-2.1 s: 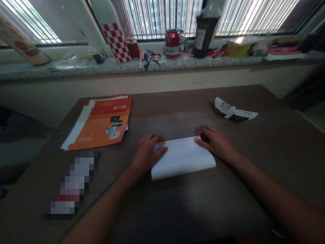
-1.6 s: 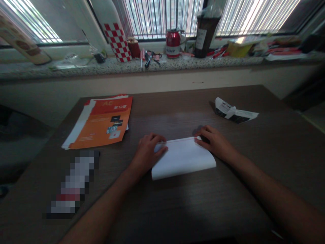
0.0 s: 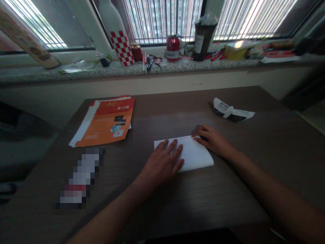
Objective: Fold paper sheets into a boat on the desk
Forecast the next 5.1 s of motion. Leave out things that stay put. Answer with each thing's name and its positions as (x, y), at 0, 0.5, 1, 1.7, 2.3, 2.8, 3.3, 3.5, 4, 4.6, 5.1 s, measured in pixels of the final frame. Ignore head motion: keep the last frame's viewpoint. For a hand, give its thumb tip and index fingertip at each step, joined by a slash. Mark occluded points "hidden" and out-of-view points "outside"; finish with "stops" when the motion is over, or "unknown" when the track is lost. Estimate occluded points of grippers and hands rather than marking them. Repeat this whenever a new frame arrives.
white paper sheet with printed side: (184, 154) (184, 154) (182, 155) (182, 155) (182, 155) (182, 155) (180, 155) (180, 155) (179, 154) (178, 150) (178, 149)
left hand: (183, 161)/(183, 147) (183, 161)/(182, 146) (181, 160)/(183, 145) (178, 162)/(182, 145) (180, 164)/(182, 146) (182, 165)/(183, 146) (174, 169)/(176, 148) (174, 170)/(176, 148) (173, 166)/(174, 148) (178, 178)/(188, 164) (183, 178)/(190, 160)
right hand: (195, 138)/(192, 138) (198, 135)/(192, 135) (182, 158)/(180, 140) (181, 164)/(182, 141) (181, 170)/(183, 139) (188, 168)/(191, 138) (187, 168)/(190, 138) (187, 168)/(190, 138) (187, 164)/(187, 138) (189, 147)/(181, 138) (194, 147)/(194, 146)

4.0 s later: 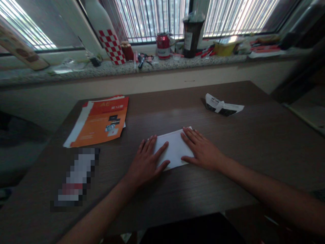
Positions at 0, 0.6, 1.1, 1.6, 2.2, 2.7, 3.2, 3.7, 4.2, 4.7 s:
left hand: (168, 161)/(168, 144) (173, 172)/(182, 158) (178, 171)/(184, 155) stops
right hand: (182, 159)/(180, 133) (183, 142)/(176, 134) (188, 141)/(188, 141) (187, 139)/(188, 140) (184, 122)/(185, 123) (183, 125)/(185, 125) (185, 133)/(186, 133) (190, 148)/(189, 148) (193, 165)/(193, 165) (195, 164)/(195, 164)

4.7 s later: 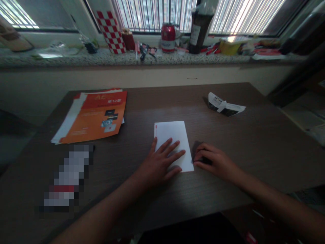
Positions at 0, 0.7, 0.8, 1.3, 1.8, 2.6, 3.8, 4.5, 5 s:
white paper sheet with printed side: (173, 144) (173, 144) (173, 145) (173, 145) (173, 145) (171, 143) (159, 132) (167, 137) (167, 137)
right hand: (196, 163)/(196, 163) (194, 162)/(195, 163) (194, 159)/(194, 159) (187, 134)/(189, 135) (184, 120)/(186, 122) (186, 135)/(179, 129) (188, 143)/(182, 136) (189, 136)/(189, 137) (189, 138)/(189, 137)

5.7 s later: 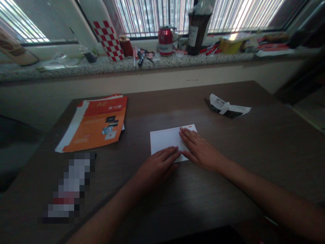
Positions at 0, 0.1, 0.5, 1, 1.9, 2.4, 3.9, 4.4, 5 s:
left hand: (175, 166)/(182, 154) (173, 160)/(177, 147) (173, 159)/(171, 139) (172, 158)/(172, 139) (167, 157)/(166, 142) (168, 160)/(170, 146) (162, 157)/(165, 151) (159, 150)/(159, 153) (160, 148)/(160, 138)
right hand: (183, 153)/(179, 133) (180, 156)/(177, 135) (179, 160)/(177, 134) (180, 160)/(177, 134) (181, 158)/(174, 141) (184, 172)/(176, 146) (190, 147)/(190, 149) (187, 151)/(187, 152) (187, 149)/(190, 146)

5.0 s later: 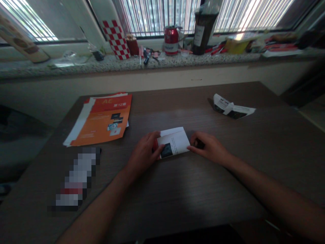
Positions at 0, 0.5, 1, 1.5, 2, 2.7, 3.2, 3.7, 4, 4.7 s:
white paper sheet with printed side: (172, 143) (173, 147) (177, 152) stops
left hand: (163, 145)/(163, 136) (163, 148)/(166, 139) (167, 155)/(170, 145) (164, 150)/(166, 141) (164, 149)/(164, 143) (164, 147)/(162, 144) stops
right hand: (189, 147)/(192, 144) (189, 151)/(182, 146) (188, 148)/(187, 148) (189, 147)/(187, 138) (189, 145)/(188, 137) (190, 143)/(189, 138) (190, 143)/(188, 138) (189, 141)/(188, 138) stops

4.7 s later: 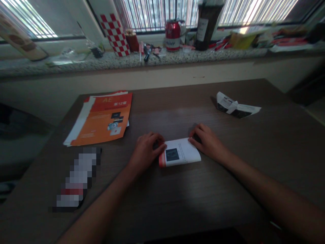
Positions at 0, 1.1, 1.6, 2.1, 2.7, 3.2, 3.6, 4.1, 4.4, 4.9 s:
left hand: (164, 145)/(164, 144) (164, 146)/(163, 144) (164, 145)/(163, 144) (164, 145)/(163, 144) (164, 145)/(163, 144) (164, 152)/(175, 148) (174, 156)/(176, 150) (182, 159)/(183, 147) stops

